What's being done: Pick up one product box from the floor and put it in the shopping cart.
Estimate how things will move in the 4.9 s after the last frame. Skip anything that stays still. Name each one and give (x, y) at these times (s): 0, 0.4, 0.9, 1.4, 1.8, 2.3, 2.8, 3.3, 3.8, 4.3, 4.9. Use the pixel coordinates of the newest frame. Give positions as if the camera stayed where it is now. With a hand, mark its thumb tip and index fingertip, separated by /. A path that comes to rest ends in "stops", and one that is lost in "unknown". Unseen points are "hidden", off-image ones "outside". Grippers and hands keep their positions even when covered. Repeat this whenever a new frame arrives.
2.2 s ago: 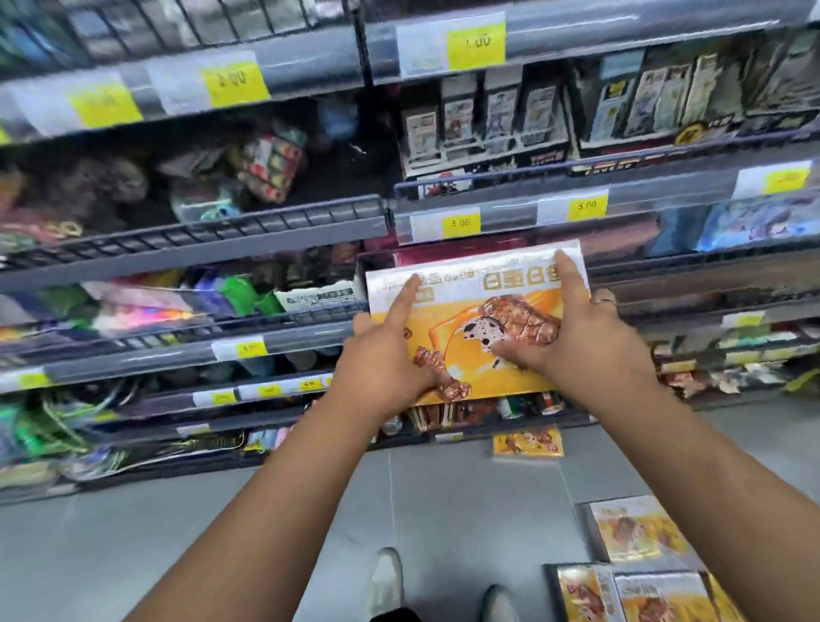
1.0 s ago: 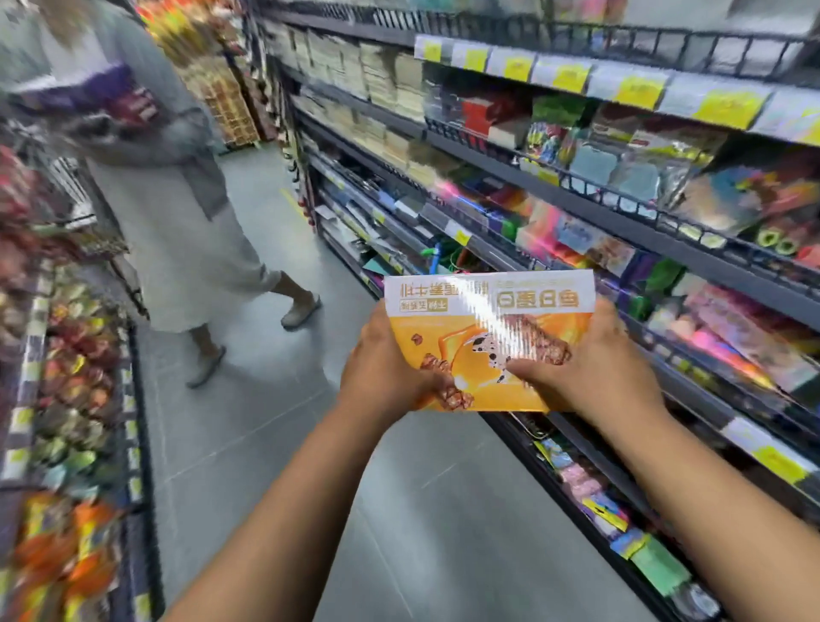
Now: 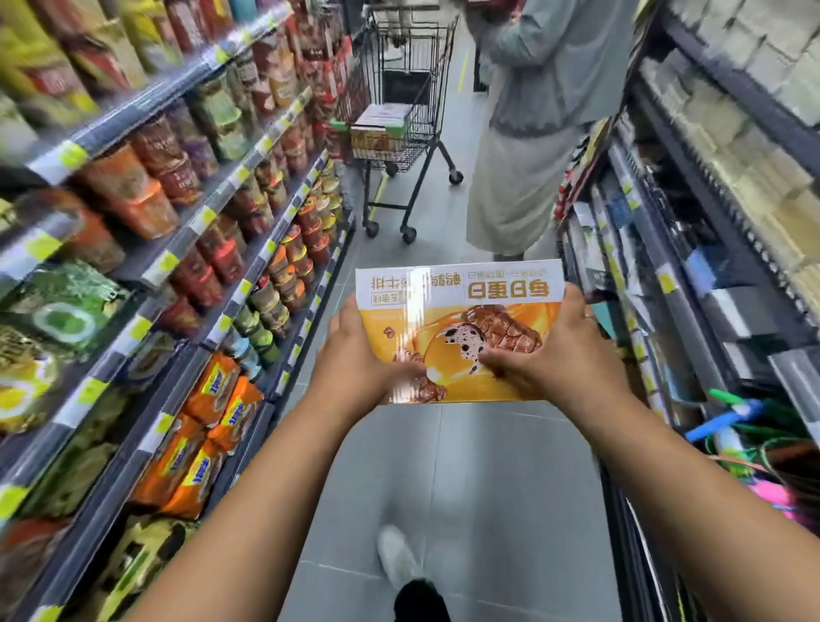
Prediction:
yellow and white snack box: (461, 332) (341, 163) (349, 75) (346, 39) (345, 18) (360, 22) (360, 45) (365, 84) (366, 107) (368, 83) (368, 83)
left hand: (425, 367)/(368, 290) (348, 235)/(307, 186) (351, 139)/(317, 113) (347, 99)/(320, 79) (346, 72)/(327, 56) (357, 66)/(340, 58) (358, 76)/(347, 81) (351, 111)/(347, 117) (354, 135)/(347, 137) (365, 104)/(358, 106) (399, 41)/(402, 34)
right hand: (478, 352)/(565, 282) (385, 224)/(448, 178) (374, 132)/(414, 106) (367, 92)/(400, 74) (365, 68)/(394, 55) (374, 63)/(397, 58) (380, 78)/(392, 83) (388, 112)/(394, 115) (384, 136)/(393, 138) (378, 114)/(391, 115) (405, 48)/(422, 43)

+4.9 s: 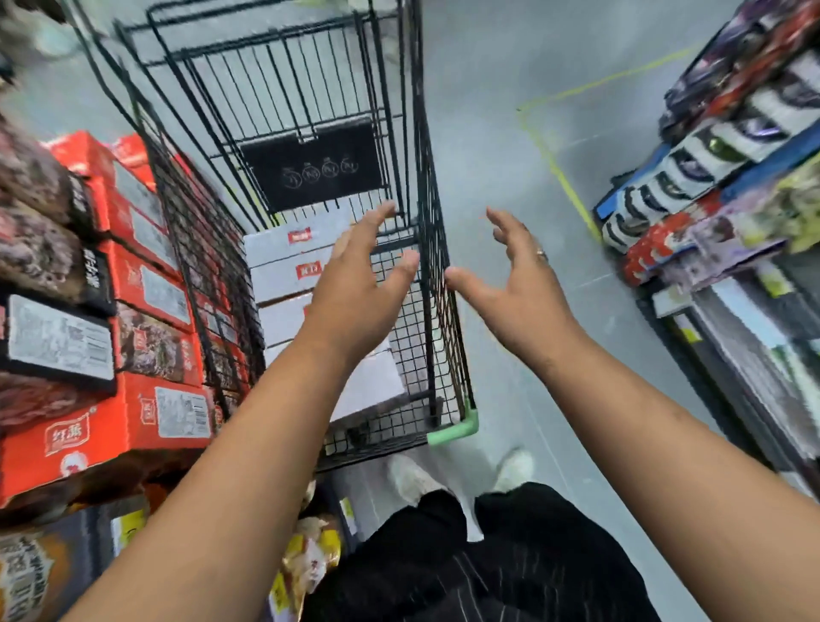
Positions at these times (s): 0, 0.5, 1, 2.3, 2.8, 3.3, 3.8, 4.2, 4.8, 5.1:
left hand: (418, 250)/(400, 195) outside unknown
right hand: (454, 267)/(494, 205) outside unknown

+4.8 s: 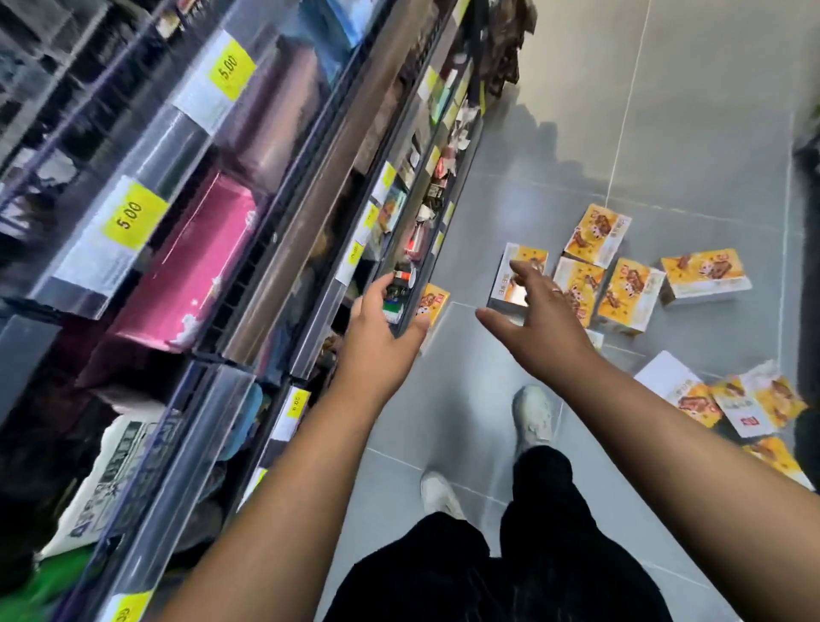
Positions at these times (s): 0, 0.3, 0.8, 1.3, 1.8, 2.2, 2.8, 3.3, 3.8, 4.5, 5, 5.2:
yellow and white snack box: (432, 307) (432, 307) (432, 307) (432, 307) (421, 313) (431, 318) (445, 326) (459, 320) (460, 286) (414, 305) outside outside
left hand: (427, 311)/(394, 269) (468, 276)/(430, 253) (451, 313)/(425, 296) (438, 325)/(416, 314) (427, 333)/(409, 327) (428, 334)/(417, 334) (450, 340)/(423, 325) (460, 336)/(430, 314) (459, 310)/(403, 276) (452, 352)/(280, 379) outside unknown
right hand: (479, 302)/(512, 254) (478, 259)/(499, 222) (457, 293)/(468, 264) (439, 307)/(444, 281) (432, 312)/(435, 289) (444, 321)/(455, 298) (457, 328)/(461, 292) (472, 323)/(485, 280) (477, 296)/(500, 228) (460, 314)/(442, 154) outside/(211, 440) outside

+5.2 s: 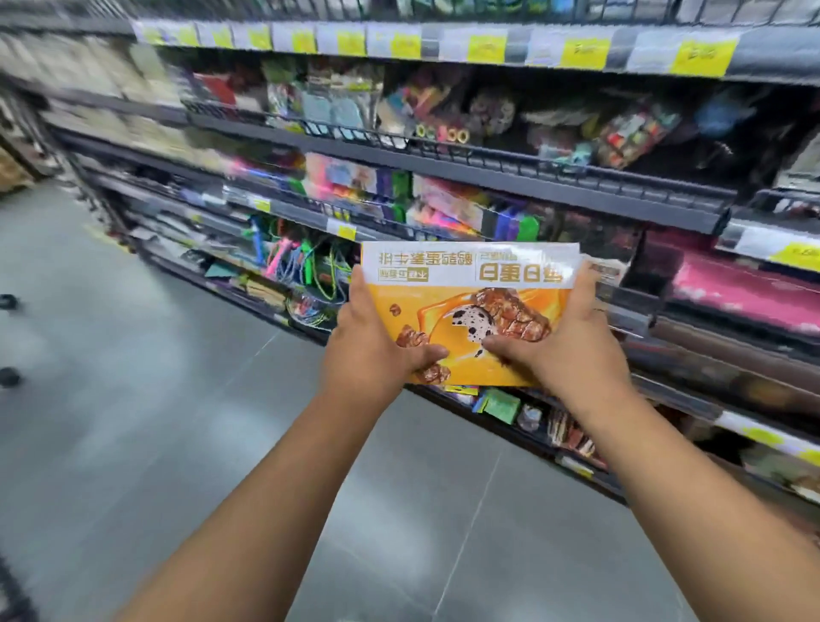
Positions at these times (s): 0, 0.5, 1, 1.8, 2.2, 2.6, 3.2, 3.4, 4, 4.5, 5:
yellow and white snack box: (469, 313) (206, 297) (45, 279) outside outside outside outside outside outside outside outside
left hand: (438, 349)/(348, 264) (162, 329)/(51, 282) outside outside outside outside outside outside outside outside outside
right hand: (470, 340)/(567, 254) (186, 312)/(261, 219) (14, 275)/(65, 193) outside outside outside outside outside outside outside outside

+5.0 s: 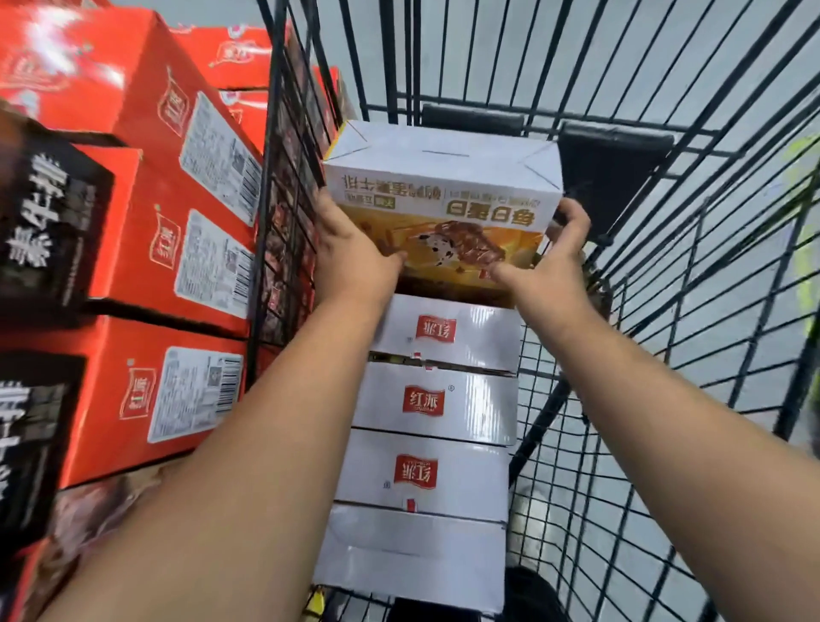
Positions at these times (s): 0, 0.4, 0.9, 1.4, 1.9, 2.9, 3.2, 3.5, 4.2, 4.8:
yellow and white snack box: (442, 212) (436, 213) (405, 211) (405, 211) (405, 211) hidden hidden hidden hidden hidden
left hand: (403, 252)/(318, 192) (435, 276)/(378, 203) (574, 279)/(532, 174) unknown
right hand: (497, 269)/(552, 204) (491, 277)/(554, 206) (586, 304)/(695, 200) unknown

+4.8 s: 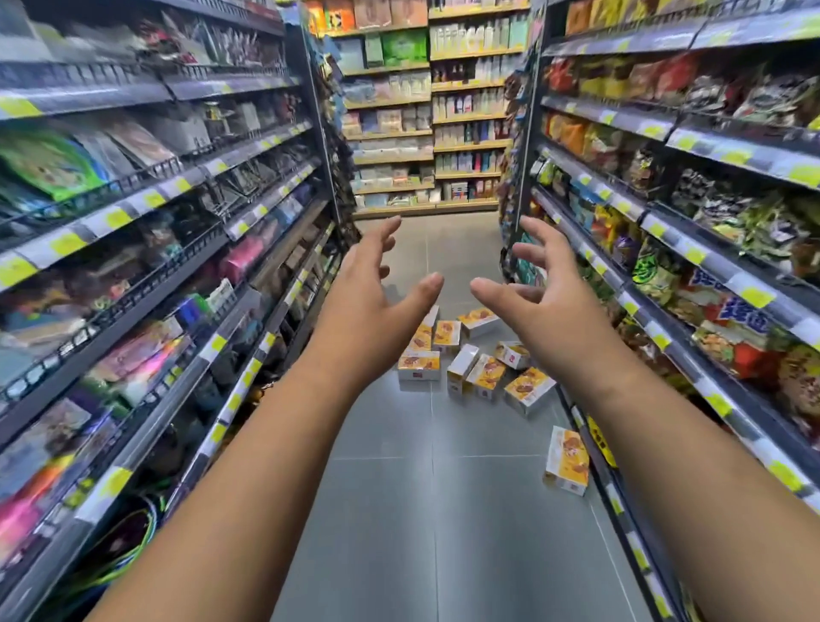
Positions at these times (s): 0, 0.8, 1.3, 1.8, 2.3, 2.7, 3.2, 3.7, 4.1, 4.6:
yellow and white snack box: (419, 365) (419, 365) (419, 365) (419, 365) (419, 365) (419, 365) (419, 363) (420, 368) (418, 343) (411, 282)
left hand: (438, 263)/(402, 205) (365, 202)/(350, 185) (379, 205)/(369, 194) (391, 209)/(382, 202) (393, 250)/(386, 246) (402, 303)/(396, 298) (411, 352)/(402, 343) (410, 359)/(401, 348) (407, 335)/(398, 322) (400, 274)/(393, 258)
right hand: (479, 263)/(525, 202) (384, 205)/(401, 182) (391, 210)/(407, 195) (399, 214)/(411, 205) (400, 253)/(414, 247) (413, 309)/(425, 301) (421, 356)/(433, 343) (421, 359)/(432, 347) (419, 334)/(433, 321) (414, 274)/(430, 258)

